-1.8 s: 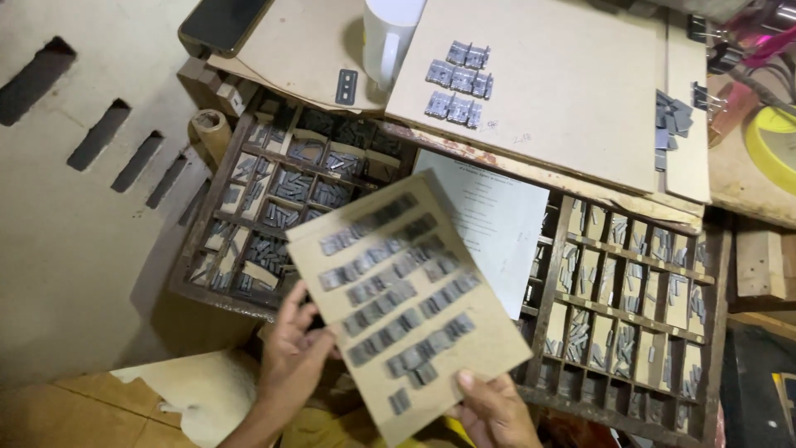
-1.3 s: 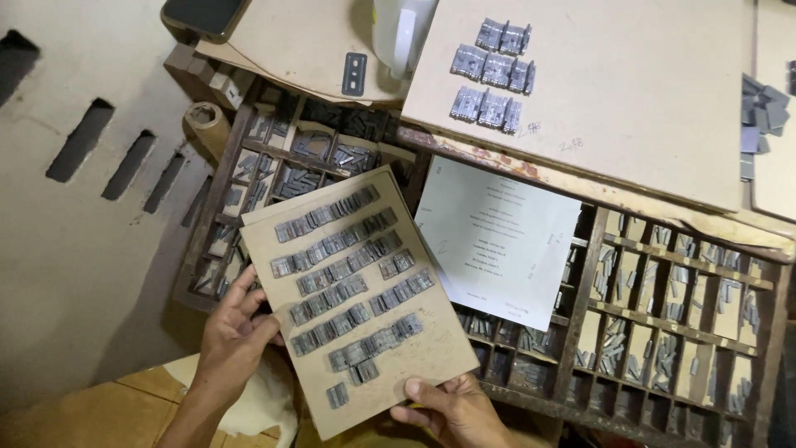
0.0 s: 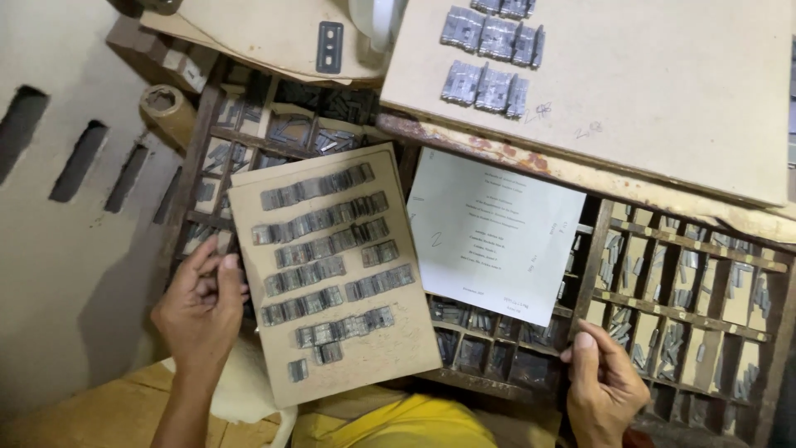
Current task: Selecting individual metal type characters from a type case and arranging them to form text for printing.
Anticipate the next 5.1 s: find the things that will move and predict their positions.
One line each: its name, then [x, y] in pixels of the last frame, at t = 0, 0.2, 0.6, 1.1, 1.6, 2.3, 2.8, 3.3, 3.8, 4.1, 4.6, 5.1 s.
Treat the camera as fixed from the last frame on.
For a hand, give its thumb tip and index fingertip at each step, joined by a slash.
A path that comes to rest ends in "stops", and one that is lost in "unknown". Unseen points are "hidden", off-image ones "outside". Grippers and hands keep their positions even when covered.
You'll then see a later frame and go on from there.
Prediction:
small bunch of metal type pieces: [383, 317] [383, 317] [383, 317] [383, 318] [400, 318] [461, 398] [525, 418] [522, 417] [512, 421] [527, 421] [524, 422] [512, 415]
left hand: [231, 261]/[209, 237] [228, 264]/[222, 244] [226, 275]/[227, 256] [225, 278]/[222, 261] [226, 281]/[226, 263] [436, 405]/[446, 392] [521, 433]/[529, 414] [517, 430]/[530, 415] [518, 439]/[522, 424] [528, 435]/[535, 417] [521, 431]/[531, 410] [512, 430]/[520, 408]
right hand: [585, 335]/[582, 321] [587, 331]/[584, 319] [445, 364]/[444, 342] [382, 341]/[373, 308] [399, 346]/[390, 312] [455, 411]/[459, 393] [525, 436]/[529, 413] [524, 434]/[524, 414] [687, 412]/[689, 396] [709, 392]/[718, 376] [526, 440]/[527, 421] [702, 394]/[697, 383]

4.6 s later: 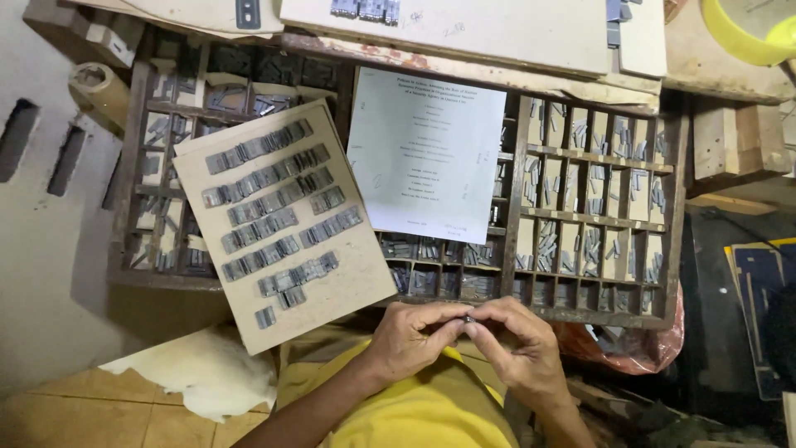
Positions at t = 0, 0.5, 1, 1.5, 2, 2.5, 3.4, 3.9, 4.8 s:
small bunch of metal type pieces: [468, 319] [461, 322] [463, 324] [459, 315] stops
right hand: [468, 330]/[468, 315] [615, 276]/[612, 271] [632, 258]/[629, 254] [611, 136]/[609, 128] [605, 198]/[643, 180] [610, 222]/[651, 205] [597, 143]/[601, 145] [632, 166]/[626, 165] [630, 256]/[626, 252]

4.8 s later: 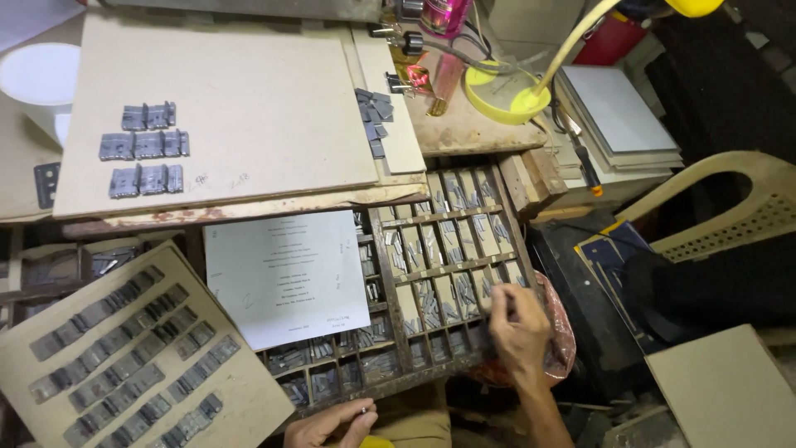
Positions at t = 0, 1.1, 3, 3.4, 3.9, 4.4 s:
cardboard tray with rows of metal type: [139, 371] [139, 371] [139, 371] [139, 371] [163, 389] [167, 389]
small bunch of metal type pieces: [367, 409] [352, 431] [301, 172] stops
left hand: [374, 419]/[377, 400] [358, 436]/[355, 411] unknown
right hand: [497, 294]/[494, 291] [360, 429]/[357, 426] [347, 262]/[349, 263] [302, 412]/[297, 400] [303, 411]/[294, 401] [308, 390]/[304, 378]

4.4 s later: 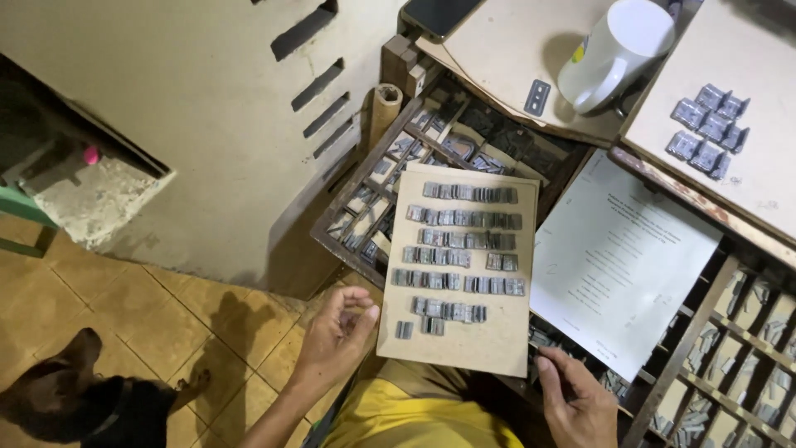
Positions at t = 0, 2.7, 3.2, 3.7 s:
cardboard tray with rows of metal type: [459, 268] [540, 321] [593, 357] outside
left hand: [375, 313]/[371, 300] [420, 212]/[464, 208] [492, 232]/[530, 231] outside

